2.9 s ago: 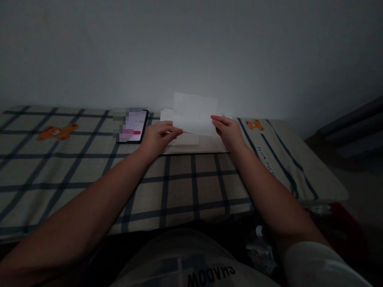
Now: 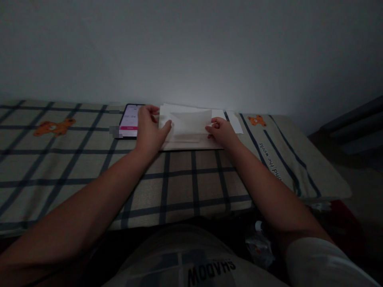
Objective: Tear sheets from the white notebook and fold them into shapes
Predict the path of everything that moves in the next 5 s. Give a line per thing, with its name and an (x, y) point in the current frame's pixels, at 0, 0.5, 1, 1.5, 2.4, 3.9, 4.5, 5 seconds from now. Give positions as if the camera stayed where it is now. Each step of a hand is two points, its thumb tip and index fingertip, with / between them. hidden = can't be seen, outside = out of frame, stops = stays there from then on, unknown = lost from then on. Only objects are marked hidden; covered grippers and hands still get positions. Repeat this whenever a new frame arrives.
small white paper sheet: (191, 123) (191, 128) (192, 130) (191, 127) (191, 127) (193, 137) stops
left hand: (171, 124)/(161, 112) (201, 159)/(198, 138) stops
right hand: (204, 128)/(209, 124) (204, 126)/(206, 128) (204, 134)/(201, 130) (202, 140)/(199, 142) (202, 139)/(197, 138) (204, 140)/(199, 138) (202, 142)/(202, 143) (206, 141)/(209, 144)

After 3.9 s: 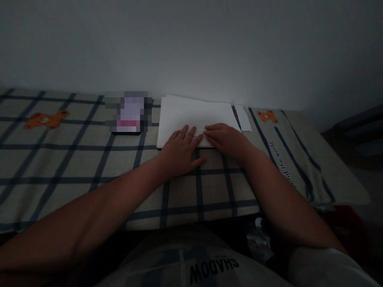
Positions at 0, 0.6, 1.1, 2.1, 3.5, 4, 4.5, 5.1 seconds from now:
left hand: (206, 159)/(202, 135) (205, 159)/(202, 136) (205, 159)/(202, 136) (206, 159)/(202, 136) (192, 140)/(178, 116) (193, 124)/(195, 119) (189, 122)/(188, 129) (193, 124)/(192, 128)
right hand: (209, 137)/(203, 134) (207, 140)/(206, 140) (212, 139)/(214, 141) (207, 139)/(207, 142) (210, 135)/(203, 132) (200, 136)/(196, 135) (210, 120)/(211, 107) (210, 120)/(212, 127)

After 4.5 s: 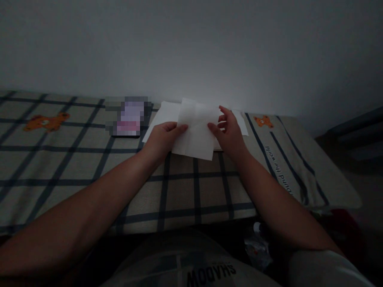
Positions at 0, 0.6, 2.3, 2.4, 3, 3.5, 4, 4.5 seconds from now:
small white paper sheet: (197, 130) (199, 131) (194, 136) (194, 136) (194, 139) (193, 140) (195, 139) (197, 138)
right hand: (208, 124)/(209, 112) (208, 124)/(210, 132) (207, 135)/(203, 135) (205, 139)/(202, 139) (202, 148)/(197, 144) (203, 137)/(199, 138) (205, 134)/(204, 135) (208, 133)/(205, 132)

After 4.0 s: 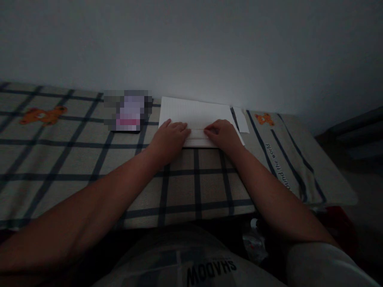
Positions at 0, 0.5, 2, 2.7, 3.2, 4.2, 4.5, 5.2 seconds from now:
small white paper sheet: (196, 136) (198, 135) (199, 134) (198, 132) (196, 112) (186, 115) (200, 136) (201, 140)
left hand: (187, 137)/(192, 132) (197, 151)/(196, 132) (198, 151)/(196, 130) (194, 142)/(195, 131) (188, 119)/(177, 94) (186, 116)/(189, 117) (199, 132)/(195, 138) (202, 136)/(198, 141)
right hand: (206, 131)/(205, 132) (209, 130)/(205, 129) (211, 129)/(205, 128) (207, 132)/(202, 123) (210, 123)/(209, 123) (201, 127)/(201, 131) (204, 124)/(201, 126) (204, 125)/(201, 127)

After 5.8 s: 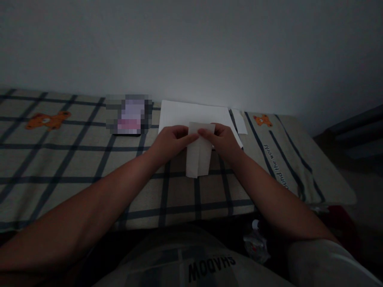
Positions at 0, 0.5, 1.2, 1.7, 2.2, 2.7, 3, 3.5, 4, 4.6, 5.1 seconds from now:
small white paper sheet: (199, 149) (200, 151) (199, 152) (199, 153) (200, 154) (200, 149) (200, 148) (203, 140) (204, 134) (205, 129) (205, 122)
left hand: (200, 136)/(197, 138) (195, 128)/(192, 134) (196, 131)/(189, 136) (197, 132)/(188, 137) (194, 127)/(191, 132) (198, 131)/(193, 136) (198, 134)/(191, 142) (199, 134)/(194, 140) (198, 129)/(195, 137) (196, 131)/(194, 137) (195, 131)/(193, 138)
right hand: (198, 130)/(200, 136) (198, 130)/(198, 134) (197, 131)/(198, 136) (197, 132)/(196, 136) (197, 133)/(200, 138) (199, 130)/(201, 136) (199, 131)/(198, 133) (203, 126)/(202, 128) stops

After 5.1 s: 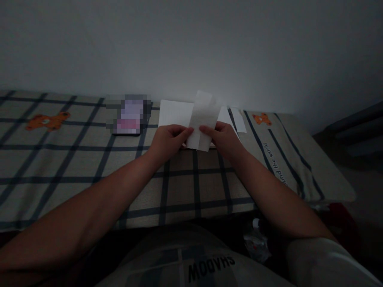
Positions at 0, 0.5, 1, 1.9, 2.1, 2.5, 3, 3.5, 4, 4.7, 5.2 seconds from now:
small white paper sheet: (204, 121) (202, 112) (207, 108) (199, 127) (197, 130) (195, 130) (194, 137) (192, 141) (194, 140) (200, 124) (199, 119)
left hand: (194, 130)/(192, 137) (193, 128)/(190, 135) (196, 131)/(194, 134) (190, 127)/(189, 129) (188, 125)/(189, 126) (187, 123)/(187, 122) (185, 120)/(184, 122) (182, 118)/(180, 122) (182, 119)/(183, 125) (189, 128)/(191, 129) (189, 129)/(190, 129)
right hand: (200, 127)/(199, 128) (198, 129)/(197, 131) (201, 126)/(201, 129) (198, 129)/(197, 132) (200, 127)/(197, 129) (200, 127)/(197, 129) (198, 130)/(196, 135) (195, 134)/(196, 140) (197, 132)/(196, 135) (204, 123)/(201, 123) (203, 124)/(202, 124)

